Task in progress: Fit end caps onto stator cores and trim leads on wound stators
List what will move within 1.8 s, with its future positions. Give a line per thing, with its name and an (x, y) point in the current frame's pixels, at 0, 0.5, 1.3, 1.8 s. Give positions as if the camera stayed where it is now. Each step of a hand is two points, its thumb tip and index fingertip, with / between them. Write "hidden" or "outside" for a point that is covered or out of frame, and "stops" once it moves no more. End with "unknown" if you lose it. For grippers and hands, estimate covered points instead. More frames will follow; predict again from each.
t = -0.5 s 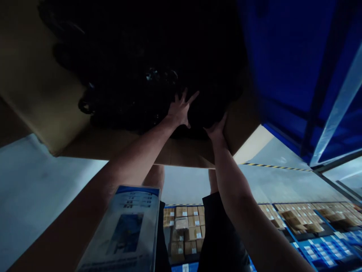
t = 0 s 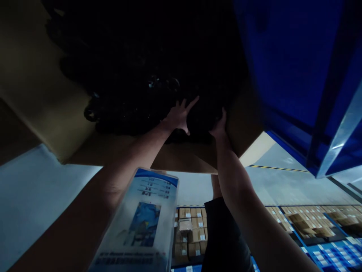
bunch of black plastic end caps: (203, 117) (201, 115) (205, 150) (329, 180)
left hand: (186, 136)/(195, 95) (193, 134)/(193, 95) (192, 168)/(195, 104) unknown

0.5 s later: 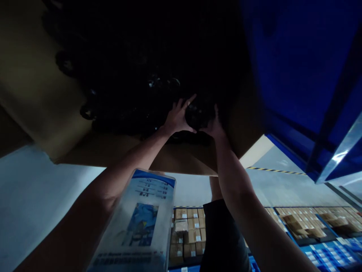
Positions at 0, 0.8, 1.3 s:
bunch of black plastic end caps: (201, 116) (206, 152) (335, 188)
left hand: (192, 134)/(193, 95) (192, 169)/(197, 105) unknown

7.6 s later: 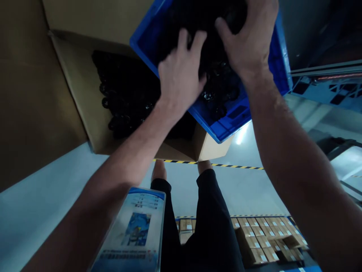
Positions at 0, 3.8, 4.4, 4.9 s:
bunch of black plastic end caps: hidden (172, 114) (163, 130) (194, 131)
left hand: (204, 79)/(208, 35) (171, 129)/(167, 101) (158, 146)/(161, 117) (184, 146)/(205, 111)

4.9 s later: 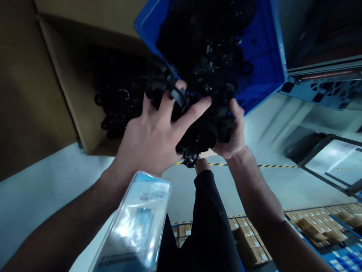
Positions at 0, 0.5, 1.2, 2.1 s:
bunch of black plastic end caps: (198, 121) (224, 79) hidden hidden
left hand: (186, 138)/(210, 99) (210, 116)/(231, 82) (208, 120)/(215, 111) (154, 96)/(130, 71)
right hand: (230, 91)/(193, 103) (244, 67)/(238, 59) (218, 129)/(213, 124) (222, 7)/outside

